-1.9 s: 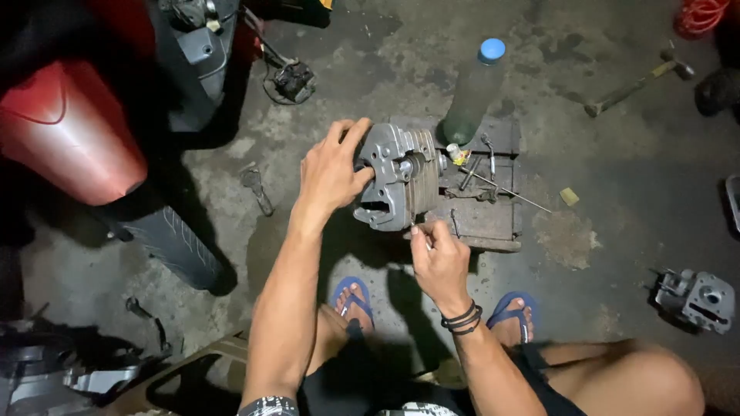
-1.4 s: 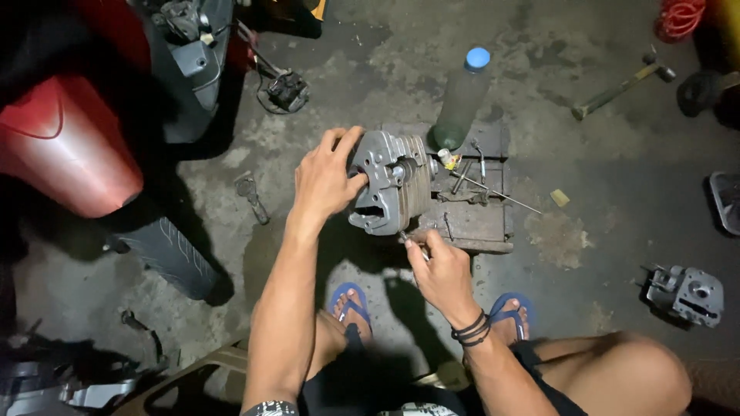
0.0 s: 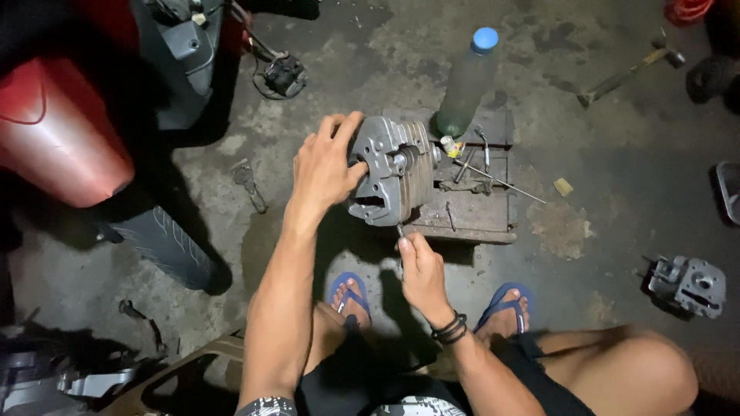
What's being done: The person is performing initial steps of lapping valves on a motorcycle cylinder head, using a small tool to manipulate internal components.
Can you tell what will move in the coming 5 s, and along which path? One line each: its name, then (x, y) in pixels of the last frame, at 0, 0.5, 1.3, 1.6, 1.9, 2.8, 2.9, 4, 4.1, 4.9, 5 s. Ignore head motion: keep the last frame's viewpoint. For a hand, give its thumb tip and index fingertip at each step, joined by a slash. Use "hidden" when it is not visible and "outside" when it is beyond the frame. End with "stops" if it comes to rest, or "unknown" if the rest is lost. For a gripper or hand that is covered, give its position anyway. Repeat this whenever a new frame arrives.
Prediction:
small slim steel wrench: (401, 233) (401, 250) (411, 186) (412, 192) (413, 198) (415, 213) (412, 223) (406, 231) (401, 231) (413, 228) (404, 231)
right hand: (407, 240)/(399, 251) (407, 264)/(404, 269) (412, 194)/(425, 210) (416, 195)/(430, 217) (418, 202)/(429, 225) (420, 223)/(420, 248) (417, 231)/(426, 255) (408, 237)/(406, 245) (409, 235)/(407, 245) (417, 234)/(414, 245) (405, 237)/(411, 253)

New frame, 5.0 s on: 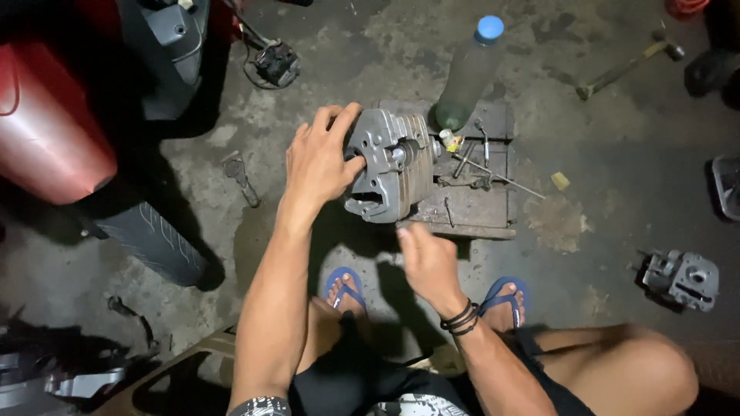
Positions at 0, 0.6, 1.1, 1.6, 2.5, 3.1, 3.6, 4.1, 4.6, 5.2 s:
small slim steel wrench: (401, 226) (411, 220) (423, 206) (415, 185) (468, 143) (428, 198) (424, 198) (417, 206) hidden hidden
right hand: (403, 233)/(408, 249) (415, 227)/(429, 242) (429, 217)/(439, 214) (418, 189)/(429, 189) (466, 150)/(467, 135) (433, 204)/(434, 192) (430, 201)/(433, 197) (423, 212)/(436, 211) (421, 188)/(428, 192) (446, 118)/(463, 124)

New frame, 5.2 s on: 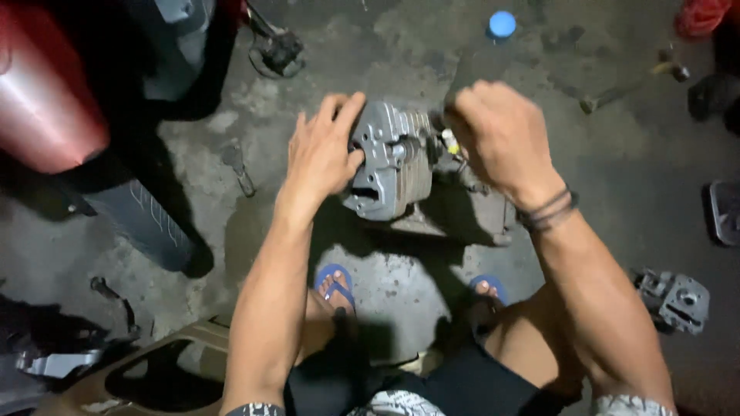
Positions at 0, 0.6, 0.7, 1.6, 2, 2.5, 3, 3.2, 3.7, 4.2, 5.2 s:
small slim steel wrench: hidden (414, 194) (415, 194) (424, 140) (429, 115) (415, 200) (415, 151) (415, 130) (419, 139) (422, 147) (409, 175)
right hand: (451, 110)/(468, 117) (418, 198)/(425, 193) (421, 197)/(430, 194) (419, 164)/(430, 168) (441, 117)/(456, 121) (424, 197)/(433, 199) (417, 158)/(430, 156) (426, 135)/(443, 139) (420, 185)/(425, 188) (432, 152)/(445, 157) (419, 177)/(433, 192)

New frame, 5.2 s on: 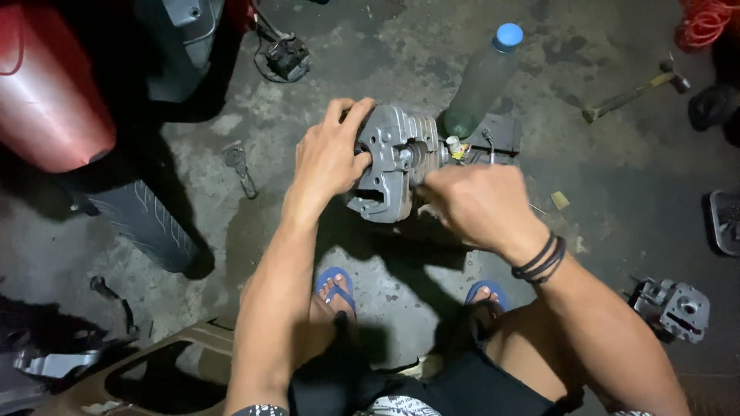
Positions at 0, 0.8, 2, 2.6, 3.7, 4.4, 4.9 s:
small slim steel wrench: (416, 185) (426, 164) (446, 180) (430, 157) (414, 180) (426, 224) (419, 187)
right hand: (427, 187)/(440, 201) (443, 170)/(454, 187) (456, 188)/(472, 188) (440, 169)/(449, 166) (419, 198)/(424, 207) (432, 240)/(433, 229) (423, 200)/(425, 195)

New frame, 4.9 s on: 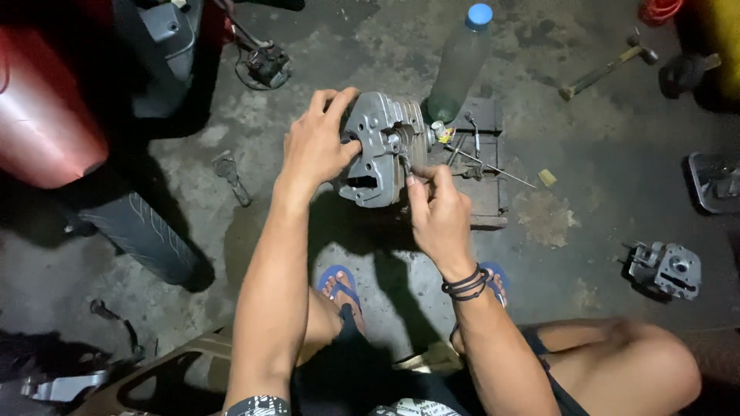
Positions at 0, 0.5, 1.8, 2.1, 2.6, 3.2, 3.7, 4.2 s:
small slim steel wrench: (408, 170) (411, 160) (411, 207) (423, 194) (409, 189) (453, 202) (467, 217) (470, 236)
left hand: (353, 148)/(354, 96) (352, 143)/(354, 94) (349, 144)/(354, 94) (351, 143)/(354, 95) (350, 143)/(354, 94) (347, 136)/(338, 89) (450, 204)/(457, 199) (459, 220)/(449, 227)
right hand: (414, 182)/(415, 177) (414, 174)/(421, 162) (415, 221)/(416, 220) (428, 203)/(428, 199) (414, 197)/(419, 205) (458, 205)/(456, 199) (479, 219)/(471, 218) (479, 238)/(468, 238)

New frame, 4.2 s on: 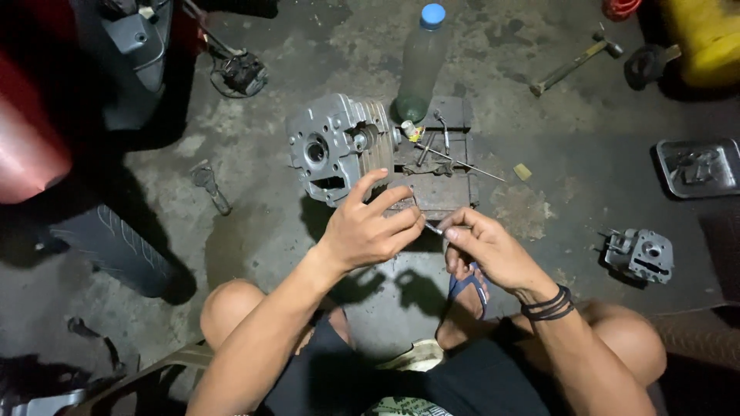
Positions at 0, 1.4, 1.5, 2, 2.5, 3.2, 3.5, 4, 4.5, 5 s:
small slim steel wrench: (436, 230) hidden hidden hidden (455, 132) stops
small offset steel wrench: (445, 132) (459, 124) (448, 123) (380, 132) (375, 146) (363, 150) (364, 151) (369, 143) (369, 158) (373, 193)
left hand: (422, 214)/(415, 222) (327, 169)/(322, 153) (324, 171)/(318, 154) (304, 176)/(298, 157) (353, 212)/(337, 163) stops
right hand: (447, 232)/(438, 233) (470, 126)/(471, 117) (460, 126)/(456, 115) (400, 133)/(394, 130) (384, 154)/(391, 152) (378, 166)/(386, 165) (383, 176)/(380, 162) (378, 149)/(384, 141) (380, 163)/(382, 165) (384, 195)/(387, 201)

